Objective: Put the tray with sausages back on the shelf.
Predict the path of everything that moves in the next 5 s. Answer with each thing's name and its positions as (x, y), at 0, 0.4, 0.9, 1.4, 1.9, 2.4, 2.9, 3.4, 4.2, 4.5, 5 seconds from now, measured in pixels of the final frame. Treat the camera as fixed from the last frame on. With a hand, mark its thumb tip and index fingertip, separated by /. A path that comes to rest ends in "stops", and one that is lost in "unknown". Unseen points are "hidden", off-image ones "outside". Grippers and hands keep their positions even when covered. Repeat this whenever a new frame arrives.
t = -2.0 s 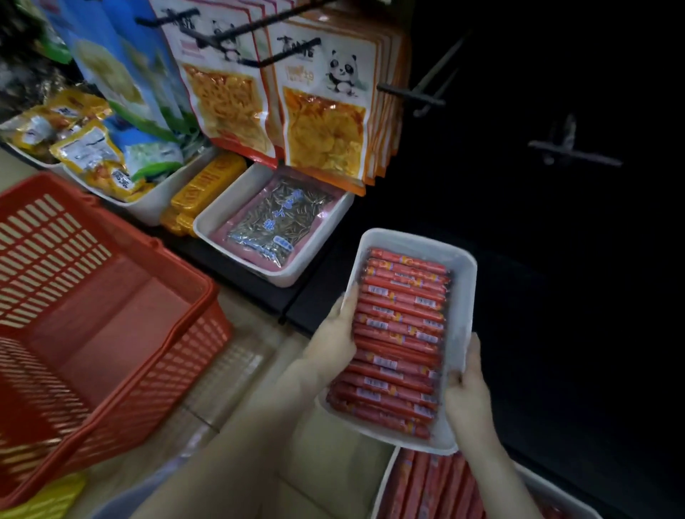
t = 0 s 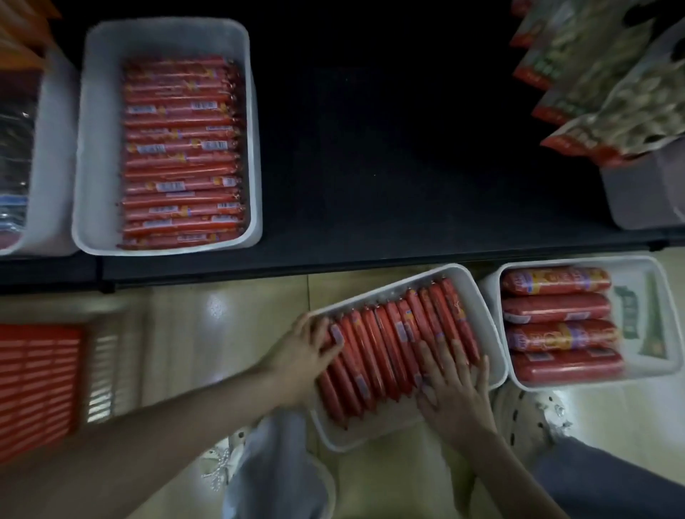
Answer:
white tray of medium red sausages: (398, 355) (393, 357) (382, 384) (384, 384) (393, 390) (415, 354) (363, 241) (360, 227) (339, 158) (311, 160) (311, 160)
white tray of four thick sausages: (583, 321) (583, 321) (583, 321) (583, 321) (583, 321) (583, 321) (583, 321) (583, 321) (583, 321) (583, 321) (572, 332)
left hand: (321, 399)/(350, 335) (378, 378)/(395, 313) (365, 391)/(366, 327) (364, 383)/(361, 316) (384, 396)/(380, 333) (415, 362)/(383, 282) (350, 209)/(296, 155) (351, 334)/(360, 268) (367, 246)/(351, 179) (509, 320)/(501, 274) (527, 378)/(560, 324)
right hand: (417, 384)/(427, 344) (426, 381)/(452, 343) (422, 370)/(487, 341) (422, 370)/(468, 341) (431, 381)/(444, 356) (453, 341)/(485, 294) (377, 196)/(387, 155) (395, 392)/(371, 296) (404, 267)/(389, 194) (527, 305)/(554, 255) (575, 361)/(613, 339)

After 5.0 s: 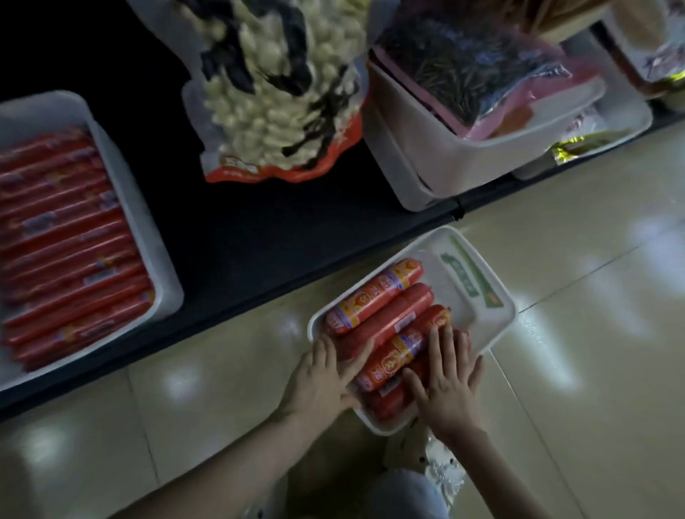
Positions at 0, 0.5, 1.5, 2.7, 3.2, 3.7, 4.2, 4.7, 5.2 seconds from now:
white tray of medium red sausages: (70, 241) (70, 241) (70, 241) (70, 241) (70, 241) (94, 238) (93, 225) (121, 212) (145, 211)
white tray of four thick sausages: (410, 329) (419, 333) (449, 346) (275, 265) (264, 251) (252, 198) (248, 170) (244, 162) (244, 162)
left hand: (368, 402)/(374, 335) (415, 348)/(396, 271) (438, 349)/(403, 272) (254, 266)/(179, 242) (224, 324)/(191, 280) (154, 319)/(147, 269) (135, 301)/(156, 259) (124, 337)/(77, 274) (79, 351)/(55, 298)
right hand: (409, 364)/(441, 324) (423, 362)/(501, 331) (465, 382)/(494, 342) (272, 364)/(291, 266) (318, 330)/(267, 302) (302, 283)/(237, 241) (303, 259)/(233, 223) (191, 320)/(122, 250) (167, 332)/(127, 271)

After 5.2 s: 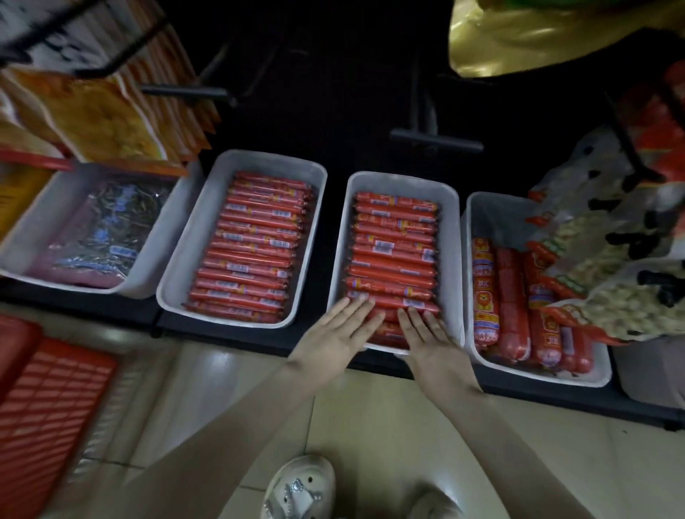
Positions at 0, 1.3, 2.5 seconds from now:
white tray of thin red sausages: (246, 240) (262, 234) (280, 242)
white tray of medium red sausages: (396, 263) (399, 262) (384, 255)
left hand: (350, 346)/(371, 308) (313, 324)/(315, 281) (436, 351)/(442, 310)
right hand: (402, 368)/(407, 313) (357, 352)/(335, 303) (481, 355)/(489, 315)

